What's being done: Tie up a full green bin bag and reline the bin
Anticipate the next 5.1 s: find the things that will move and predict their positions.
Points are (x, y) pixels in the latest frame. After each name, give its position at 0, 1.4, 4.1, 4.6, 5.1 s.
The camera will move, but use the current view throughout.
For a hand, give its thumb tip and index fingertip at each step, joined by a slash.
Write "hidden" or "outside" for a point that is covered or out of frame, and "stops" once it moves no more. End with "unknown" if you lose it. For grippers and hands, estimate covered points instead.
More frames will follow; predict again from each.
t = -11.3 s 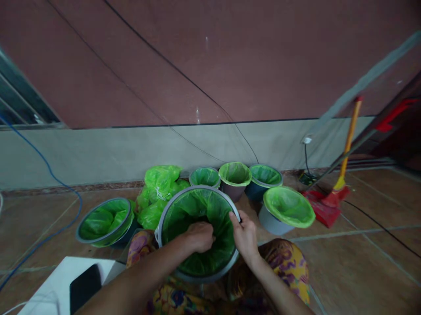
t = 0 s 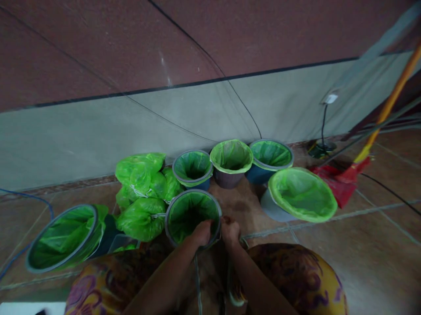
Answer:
grey-rimmed bin with green liner: (193, 220) (186, 233) (186, 234) (192, 232) (201, 229)
right hand: (223, 219)/(223, 219) (214, 222)/(215, 221) (209, 223)/(211, 223) unknown

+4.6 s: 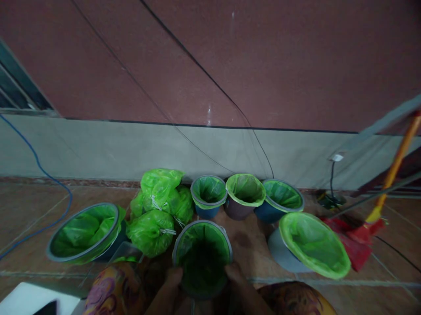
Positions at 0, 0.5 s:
grey-rimmed bin with green liner: (206, 253) (222, 249)

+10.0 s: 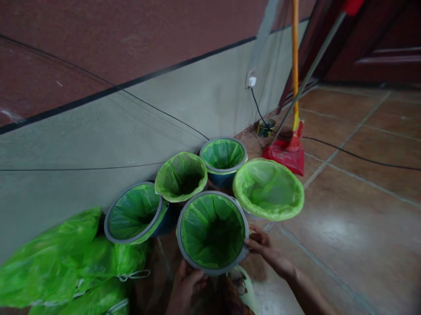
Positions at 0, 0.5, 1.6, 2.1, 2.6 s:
grey-rimmed bin with green liner: (212, 232) (217, 229) (202, 228) (202, 228) hidden
left hand: (203, 274)/(198, 262) (210, 257)/(201, 250) outside unknown
right hand: (248, 241)/(245, 229) (275, 210)/(273, 212) unknown

